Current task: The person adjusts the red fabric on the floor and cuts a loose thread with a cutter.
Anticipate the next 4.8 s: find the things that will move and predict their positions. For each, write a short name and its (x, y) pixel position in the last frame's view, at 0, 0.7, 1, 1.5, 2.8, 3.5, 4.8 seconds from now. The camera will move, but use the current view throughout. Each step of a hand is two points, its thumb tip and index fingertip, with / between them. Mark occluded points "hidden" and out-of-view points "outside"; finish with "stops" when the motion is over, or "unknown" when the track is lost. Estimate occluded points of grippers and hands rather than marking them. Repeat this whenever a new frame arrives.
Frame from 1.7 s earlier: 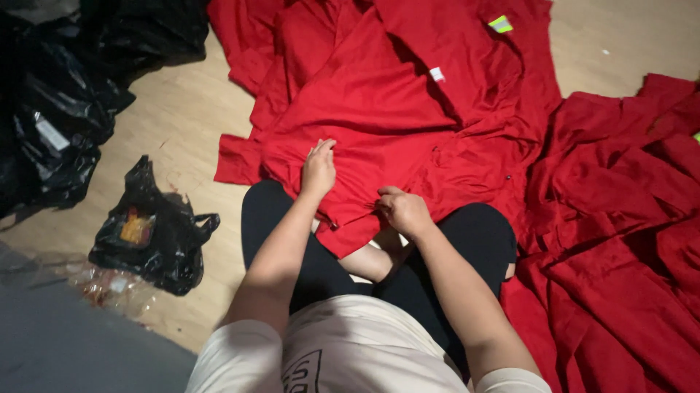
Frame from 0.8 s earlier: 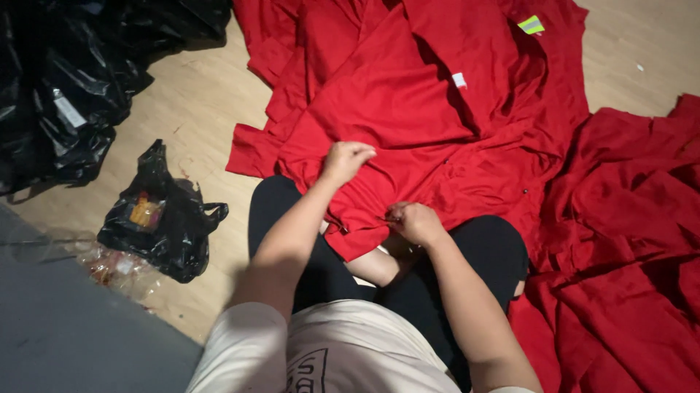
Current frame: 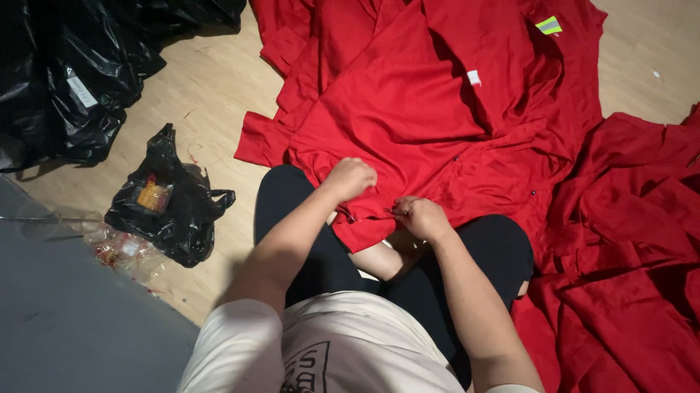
red work shirt with white label: (427, 126) (431, 124) (432, 119) (437, 111) (431, 114) stops
small black thread snips: (398, 212) (380, 223) (382, 226) (384, 221) (409, 183) (414, 185) (498, 165)
left hand: (373, 181)/(371, 183) (359, 127)/(359, 130) (401, 115)/(401, 112) (411, 113)/(411, 115) (407, 192)/(408, 181) (392, 177)/(394, 175) (462, 134)/(465, 115)
right hand: (396, 217)/(396, 215) (378, 228)/(377, 226) (381, 232)/(376, 230) (379, 228)/(376, 225) (407, 189)/(405, 182) (396, 185)/(398, 189) (479, 157)/(481, 157)

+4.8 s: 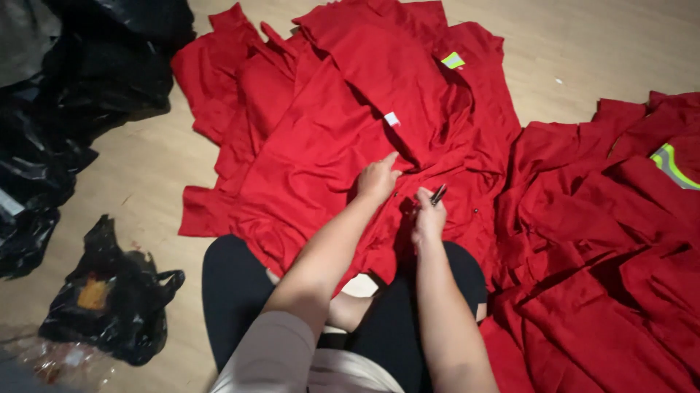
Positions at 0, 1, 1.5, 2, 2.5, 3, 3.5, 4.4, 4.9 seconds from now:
red work shirt with white label: (361, 158) (359, 167) (359, 167) (359, 167) (359, 167) (359, 167) (348, 170) (369, 165) (366, 167)
small black thread snips: (437, 195) (371, 211) (361, 232) (320, 245) (179, 284) (171, 325) (269, 281) (443, 202) (466, 208)
left hand: (398, 173)/(397, 155) (365, 211)/(363, 207) (358, 223)/(360, 216) (325, 245)/(320, 230) (122, 303)/(126, 298) (60, 373)/(93, 373) (137, 284)/(102, 299) (313, 247)/(313, 237) (362, 306)/(355, 294)
right hand: (418, 191)/(421, 191) (361, 221)/(365, 206) (357, 233)/(354, 226) (306, 255)/(309, 242) (175, 297)/(163, 293) (162, 338)/(154, 334) (258, 265)/(264, 234) (434, 188)/(442, 184) (413, 200)/(408, 192)

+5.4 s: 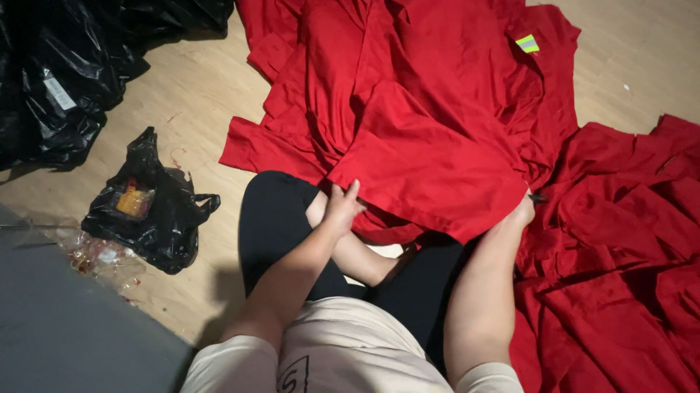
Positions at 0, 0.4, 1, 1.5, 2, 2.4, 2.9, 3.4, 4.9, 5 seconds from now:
red work shirt with white label: (437, 131) (430, 127) (423, 123) (433, 118) (436, 123) (432, 124) stops
small black thread snips: (537, 199) (522, 181) (502, 182) (451, 182) (379, 182) (380, 182) (403, 177) (395, 172) (405, 174) (405, 171)
left hand: (358, 179)/(345, 177) (304, 126)/(285, 121) (252, 124)/(254, 121) (302, 139)/(308, 141) (357, 157)/(363, 160) (358, 159)/(364, 163) (356, 154)/(360, 157) (296, 146)/(256, 128) (377, 171)/(372, 156) (375, 169)/(374, 159)
right hand: (507, 172)/(517, 162) (516, 170)/(527, 157) (488, 181)/(498, 172) (409, 166)/(419, 145) (383, 181)/(371, 183) (384, 180)/(377, 186) (405, 169)/(395, 171) (384, 174)/(387, 167) stops

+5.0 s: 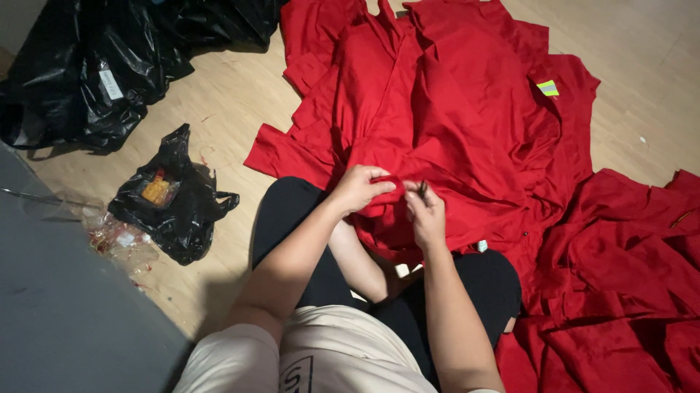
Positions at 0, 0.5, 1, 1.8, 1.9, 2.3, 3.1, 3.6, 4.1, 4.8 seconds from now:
small black thread snips: (422, 191) (407, 191) (401, 190) (397, 193) (397, 194) (397, 194) (456, 185) (411, 193) (406, 201) (418, 187)
left hand: (394, 186)/(393, 176) (394, 190)/(398, 184) (395, 191)/(398, 187) (392, 191)/(395, 189) (392, 191)/(395, 189) (393, 193)/(396, 191) (386, 217)/(391, 216) (412, 231)/(414, 239) (395, 164)/(387, 159) (396, 222)/(399, 186)
right hand: (406, 192)/(405, 185) (413, 195)/(405, 185) (404, 197)/(400, 190) (403, 199)/(398, 195) (404, 199)/(399, 195) (403, 199)/(398, 194) (449, 185)/(445, 182) (392, 203)/(402, 190) (385, 213)/(390, 205) (401, 184)/(404, 181)

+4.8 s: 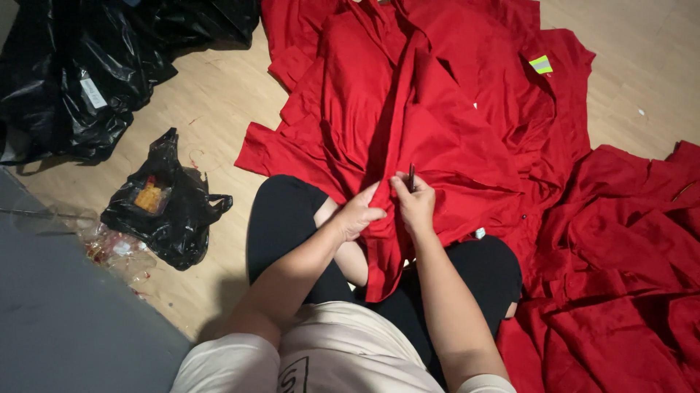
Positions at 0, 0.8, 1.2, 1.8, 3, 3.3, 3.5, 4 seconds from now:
small black thread snips: (411, 179) (398, 181) (412, 176) (390, 188) (371, 176) (374, 172) (374, 174) (420, 179)
left hand: (390, 216)/(392, 179) (384, 219)/(386, 183) (376, 214)/(378, 184) (376, 186)/(371, 166) (357, 165)/(358, 163) (362, 169)/(363, 168) (361, 168)/(363, 168) (396, 209)/(400, 201)
right hand: (393, 176)/(397, 174) (385, 184)/(388, 185) (396, 175)/(395, 181) (383, 188)/(386, 190) (374, 188)/(380, 169) (375, 184)/(381, 169) (374, 184)/(378, 175) (404, 175)/(420, 164)

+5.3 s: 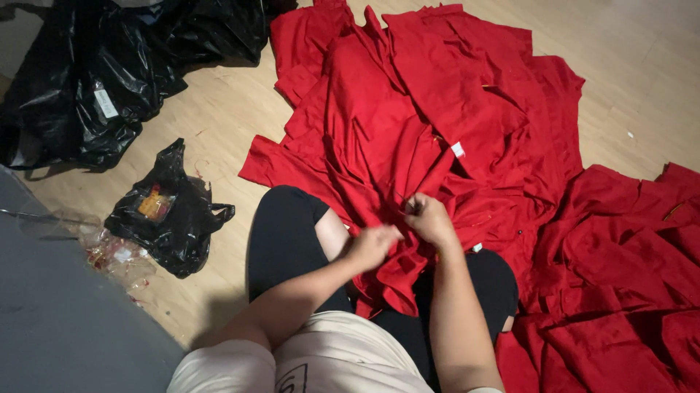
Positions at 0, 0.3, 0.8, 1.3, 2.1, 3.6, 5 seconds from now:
red work shirt with white label: (437, 180) (427, 188) (427, 186) (419, 185) (418, 185) (416, 183) (427, 191)
small black thread snips: (409, 210) (417, 223) (432, 235) (444, 233) (449, 230) (413, 226) (446, 199)
left hand: (392, 232)/(398, 231) (367, 197)/(357, 167) (346, 173)/(344, 167) (315, 153)/(314, 152) (302, 152)/(302, 149) (324, 170)/(320, 169) (402, 243)/(406, 239)
right hand: (408, 219)/(407, 210) (409, 245)/(414, 238) (432, 253)/(434, 245) (444, 247)/(447, 244) (438, 248)/(446, 245) (401, 244)/(407, 236) (421, 215)/(433, 201)

